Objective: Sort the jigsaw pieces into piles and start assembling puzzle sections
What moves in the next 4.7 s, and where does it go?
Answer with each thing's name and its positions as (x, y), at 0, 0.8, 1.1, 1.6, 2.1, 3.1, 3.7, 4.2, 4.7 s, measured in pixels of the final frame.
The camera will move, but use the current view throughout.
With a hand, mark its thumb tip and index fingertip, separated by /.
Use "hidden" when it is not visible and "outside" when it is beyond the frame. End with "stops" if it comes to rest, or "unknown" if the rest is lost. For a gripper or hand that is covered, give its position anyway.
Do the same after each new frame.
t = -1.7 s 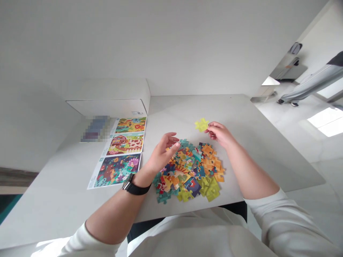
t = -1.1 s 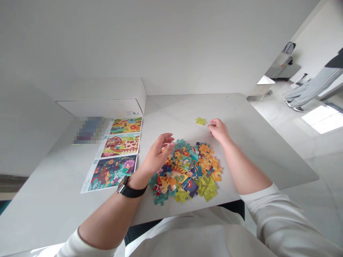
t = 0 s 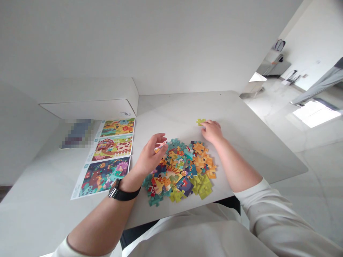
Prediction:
orange puzzle piece with reddish-brown back: (199, 148) (189, 127) (161, 127) (148, 126) (150, 126) (155, 128) (156, 130) (173, 137) (179, 134)
left hand: (167, 145)/(165, 136) (156, 139)/(153, 130) (156, 140)/(154, 132) (160, 144)/(160, 142) (151, 130)/(148, 124) (153, 131)/(153, 127) (151, 132)/(150, 136) (174, 141)/(167, 141) (169, 139)/(169, 142)
right hand: (203, 129)/(200, 125) (188, 125)/(193, 124) (158, 126)/(165, 124) (184, 136)/(184, 136) (187, 139)/(186, 140) (189, 138)/(187, 140) (188, 139)/(186, 141) (180, 142)/(178, 143) (182, 137)/(185, 142)

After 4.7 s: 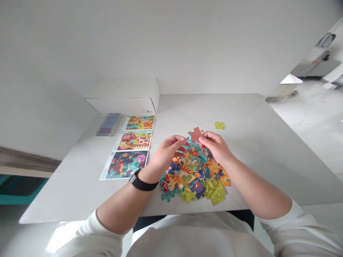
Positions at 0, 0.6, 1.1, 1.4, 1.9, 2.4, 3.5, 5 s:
orange puzzle piece with reddish-brown back: (196, 134) (192, 139) (191, 142) (189, 141) (190, 141) (191, 145) (173, 123) (173, 123)
left hand: (186, 139)/(185, 142) (188, 141)/(184, 144) (184, 137)/(183, 140) (185, 138)/(182, 136) (187, 142)/(183, 138) (188, 141)/(184, 140) (182, 141)/(180, 141) (183, 149)/(183, 148)
right hand: (199, 138)/(201, 143) (197, 140)/(197, 141) (198, 141)/(196, 140) (198, 142)/(194, 140) (198, 141)/(197, 141) (199, 144)/(195, 143) (197, 147)/(194, 145) (235, 121)/(238, 121)

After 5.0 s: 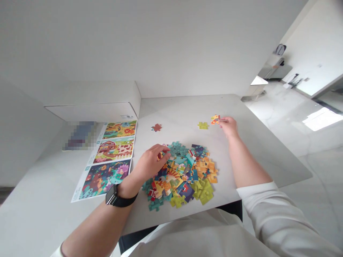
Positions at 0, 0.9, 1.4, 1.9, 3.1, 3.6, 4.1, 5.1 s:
yellow and red puzzle piece: (215, 119) hidden hidden hidden (208, 123) stops
blue and cream puzzle piece: hidden (209, 122) (207, 122) (201, 123) stops
turquoise striped puzzle piece: hidden hidden hidden hidden (185, 149) (166, 141) (153, 122) (156, 125)
left hand: (169, 154)/(169, 153) (169, 154)/(169, 152) (169, 154)/(169, 152) (169, 154)/(170, 152) (170, 153)/(170, 150) (163, 141)/(162, 143) (152, 123)/(150, 123) (169, 150)/(169, 147)
right hand: (217, 121)/(219, 121) (213, 118)/(210, 118) (215, 124)/(209, 121) (209, 129)/(202, 124) (187, 146)/(187, 142) (183, 144)/(182, 139) (187, 141)/(185, 140) (181, 149)/(178, 146)

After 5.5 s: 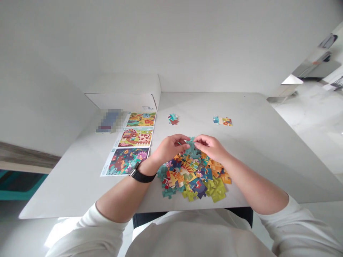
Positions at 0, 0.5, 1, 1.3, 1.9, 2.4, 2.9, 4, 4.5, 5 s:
teal puzzle piece: (192, 143) (207, 126) (218, 122) (225, 120) stops
teal puzzle piece: hidden hidden hidden hidden (183, 144) (177, 125) (172, 118) (172, 118) (172, 118) hidden
teal puzzle piece: hidden hidden hidden hidden hidden (193, 143) (193, 143) (198, 137) (181, 128) (171, 117)
left hand: (191, 145)/(190, 140) (185, 135)/(186, 136) (184, 138)/(185, 136) (181, 140)/(180, 138) (183, 141)/(180, 142) (174, 127)/(170, 129) (168, 119)/(166, 120) (187, 143)/(186, 142) (176, 130)/(173, 132) (168, 118)/(165, 120)
right hand: (194, 144)/(193, 144) (211, 127)/(214, 128) unknown

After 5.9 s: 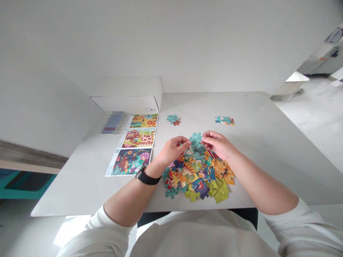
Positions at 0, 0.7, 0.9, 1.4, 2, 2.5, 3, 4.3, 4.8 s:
teal puzzle piece: (196, 139) (174, 119) (173, 119) (173, 119) (173, 119) hidden hidden hidden hidden
orange puzzle piece with red and white stripes: (211, 154) (211, 154) (211, 154) (211, 153) (199, 140) (174, 115) (175, 118) stops
navy blue puzzle piece: hidden hidden (214, 146) (214, 146) (214, 146) (214, 146) (214, 145) (226, 118) (226, 120)
left hand: (192, 143)/(190, 147) (172, 119)/(168, 121) (171, 122)/(168, 120) (177, 137)/(177, 135) (196, 144)/(194, 145) (172, 115)/(171, 117) (179, 129)/(180, 129) (186, 140)/(186, 140) (185, 140)/(186, 139)
right hand: (201, 139)/(204, 139) (209, 131)/(209, 132) (210, 136)/(209, 135) (212, 151)/(211, 150) (203, 141)/(205, 141) (209, 135)/(207, 134) (210, 146)/(211, 143) (229, 120)/(231, 120) (216, 151)/(213, 146)

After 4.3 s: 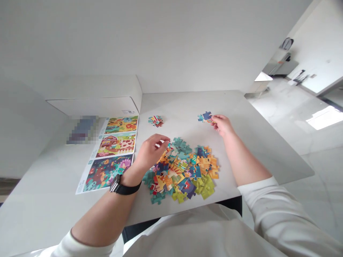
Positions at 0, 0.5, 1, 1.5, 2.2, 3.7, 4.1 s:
navy patterned puzzle piece: (203, 152) (203, 152) (203, 146) (209, 116) stops
teal puzzle piece: hidden hidden hidden (201, 150) (202, 151) (159, 117) (161, 118)
left hand: (169, 141)/(170, 141) (168, 142)/(170, 140) (169, 142)/(170, 141) (169, 142)/(170, 141) (169, 142)/(170, 141) (158, 117)/(154, 120) (156, 116)/(152, 121)
right hand: (210, 117)/(212, 118) (201, 149)/(197, 144) (202, 143)/(202, 141) (212, 119)/(214, 119) (202, 150)/(201, 146) (193, 129)/(193, 130) (198, 136)/(199, 135)

